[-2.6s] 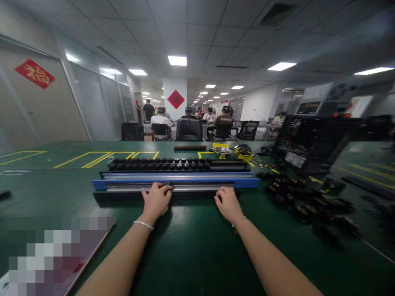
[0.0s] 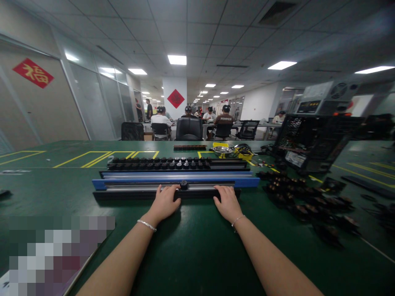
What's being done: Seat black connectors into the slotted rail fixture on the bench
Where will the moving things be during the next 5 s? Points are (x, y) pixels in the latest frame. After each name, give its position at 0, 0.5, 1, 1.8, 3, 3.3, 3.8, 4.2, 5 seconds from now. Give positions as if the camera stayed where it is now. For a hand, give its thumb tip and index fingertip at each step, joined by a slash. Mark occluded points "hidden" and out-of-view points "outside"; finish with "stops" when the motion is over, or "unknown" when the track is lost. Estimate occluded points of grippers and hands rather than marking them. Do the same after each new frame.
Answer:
small black connector: (184, 185) (187, 185) (192, 186) (196, 185) (201, 184) (204, 184) (210, 184) (215, 184) (221, 184)
left hand: (178, 198)/(181, 188) (181, 201)/(183, 188) (187, 203)/(189, 188) (188, 205)/(192, 189) (188, 208)/(189, 201) stops
right hand: (216, 196)/(213, 188) (216, 196)/(214, 188) (215, 196)/(214, 187) (201, 200)/(193, 186) (203, 198)/(198, 188) (204, 197)/(201, 188) (209, 196)/(207, 188) (210, 194)/(210, 185) (215, 193)/(215, 186)

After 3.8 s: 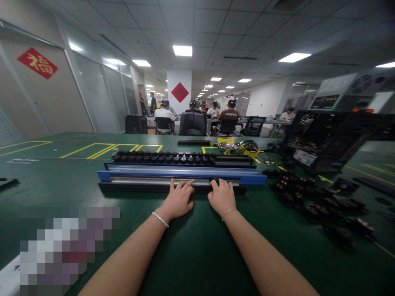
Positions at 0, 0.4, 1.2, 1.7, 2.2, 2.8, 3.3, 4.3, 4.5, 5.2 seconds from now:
small black connector: (215, 180) (220, 180) (226, 181) (232, 181) (238, 180) (240, 181) (244, 181) (264, 189) (274, 183) hidden
right hand: (213, 192)/(212, 184) (215, 190)/(215, 180) (220, 189)/(220, 182) (227, 190)/(225, 182) (233, 188)/(230, 183) (238, 190)/(232, 182) (241, 190)/(235, 182) (260, 191)/(261, 187) (272, 186)/(271, 184) (229, 164)/(228, 163)

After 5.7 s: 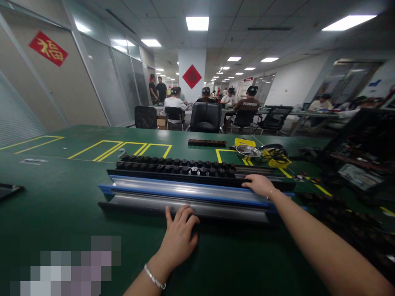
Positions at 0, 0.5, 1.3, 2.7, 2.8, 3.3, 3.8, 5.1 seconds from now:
long black rail with a row of connectors: (194, 173) (200, 172) (177, 205) (175, 226) (175, 226) (181, 231) stops
small black connector: (231, 172) (233, 169) (234, 205) (232, 225) (233, 226) (234, 225) (238, 225) (250, 228)
left hand: (191, 231)/(199, 223) (193, 229)/(199, 220) (199, 231)/(201, 216) (207, 243)/(218, 225) (207, 242)/(218, 225) (226, 258)/(234, 235) (225, 259)/(236, 236) (227, 263)/(235, 239)
right hand: (243, 184)/(244, 185) (246, 179)/(250, 180) (253, 222)/(254, 223) (234, 245)/(238, 237) (228, 238)/(237, 236) (230, 229)/(233, 220) (234, 229)/(235, 219) (246, 229)/(247, 227)

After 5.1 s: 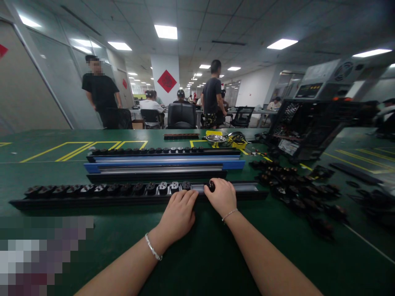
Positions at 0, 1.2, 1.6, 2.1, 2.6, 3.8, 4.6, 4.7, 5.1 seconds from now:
small black connector: (212, 186) (218, 184) (221, 185) (224, 185) (226, 185) (233, 184) (236, 184) stops
right hand: (208, 186)/(209, 186) (216, 185)/(217, 184) (219, 186)/(219, 185) (222, 186)/(222, 185) (224, 185)/(224, 184) (231, 185)/(231, 182) (234, 185)/(235, 184) stops

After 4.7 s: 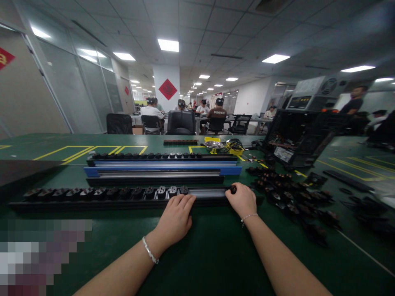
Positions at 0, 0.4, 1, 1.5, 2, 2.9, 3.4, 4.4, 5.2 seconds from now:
small black connector: (233, 189) (234, 189) (236, 189) (237, 189) (239, 189) (243, 189) (243, 188) (247, 188) (250, 188)
right hand: (231, 190)/(231, 189) (232, 190)/(232, 188) (234, 190)/(234, 188) (235, 190)/(235, 189) (237, 190)/(237, 188) (239, 190)/(240, 188) (240, 190)/(241, 187) (244, 190)/(244, 187) (246, 189)/(246, 186)

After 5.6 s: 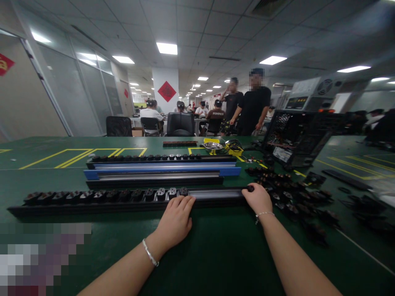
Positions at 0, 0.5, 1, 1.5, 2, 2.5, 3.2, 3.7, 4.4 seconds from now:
small black connector: (251, 188) (252, 189) (253, 188) (254, 188) (256, 189) (258, 188) (263, 188) (264, 188) (257, 180)
right hand: (246, 189)/(247, 187) (247, 189)/(248, 186) (248, 189)/(250, 186) (249, 189)/(251, 186) (250, 190)/(252, 186) (252, 189)/(255, 185) (258, 189)/(260, 186) (259, 189)/(260, 185) (253, 181)/(254, 176)

